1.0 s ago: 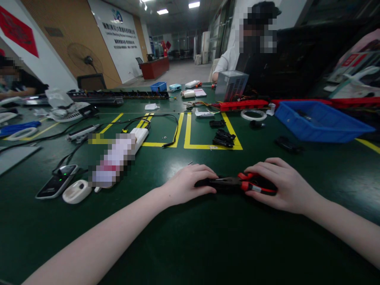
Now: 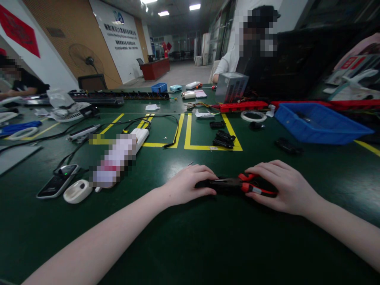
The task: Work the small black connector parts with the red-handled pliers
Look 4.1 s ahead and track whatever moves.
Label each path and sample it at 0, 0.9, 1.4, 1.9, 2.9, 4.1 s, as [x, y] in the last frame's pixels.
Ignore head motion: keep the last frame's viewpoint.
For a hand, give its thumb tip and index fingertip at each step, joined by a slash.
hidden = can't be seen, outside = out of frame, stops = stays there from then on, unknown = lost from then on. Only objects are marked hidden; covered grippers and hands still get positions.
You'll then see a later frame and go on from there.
left hand: [216, 194]/[221, 182] [215, 197]/[215, 182] [215, 194]/[212, 184] [215, 192]/[211, 181] [216, 198]/[209, 185] [214, 191]/[213, 181]

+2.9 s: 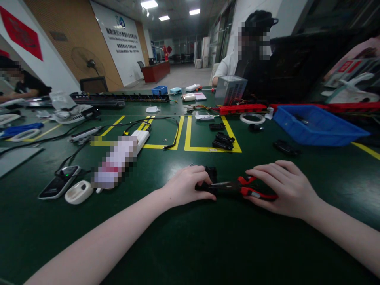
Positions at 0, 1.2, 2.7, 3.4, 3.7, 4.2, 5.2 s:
left hand: [215, 199]/[208, 187] [214, 193]/[212, 182] [214, 187]/[213, 178] [213, 187]/[211, 177] [214, 187]/[211, 178] [213, 193]/[212, 183] [207, 185]/[210, 173]

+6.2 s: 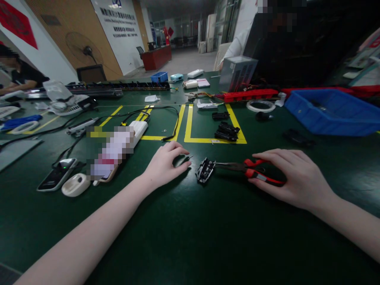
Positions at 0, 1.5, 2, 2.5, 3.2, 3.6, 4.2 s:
red-handled needle-nose pliers: [249, 170] [239, 178] [237, 180] [238, 181] [241, 177] [243, 180] [245, 182]
left hand: [190, 162]/[190, 155] [205, 184]/[215, 156] [206, 185]/[215, 165] [204, 187]/[210, 167] [205, 181]/[210, 169] [206, 185]/[209, 174] [204, 179]/[206, 179]
right hand: [254, 175]/[253, 158] [244, 184]/[241, 165] [243, 186]/[237, 167] [244, 187]/[238, 167] [247, 184]/[241, 167] [248, 188]/[242, 168] [250, 188]/[244, 166]

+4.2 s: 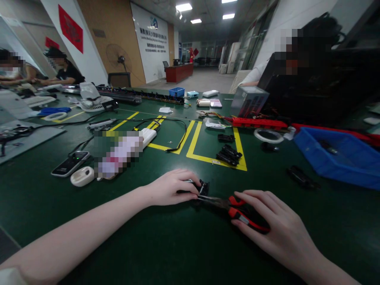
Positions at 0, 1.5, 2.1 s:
left hand: [196, 197]/[198, 197] [196, 204]/[201, 196] [198, 204]/[199, 196]

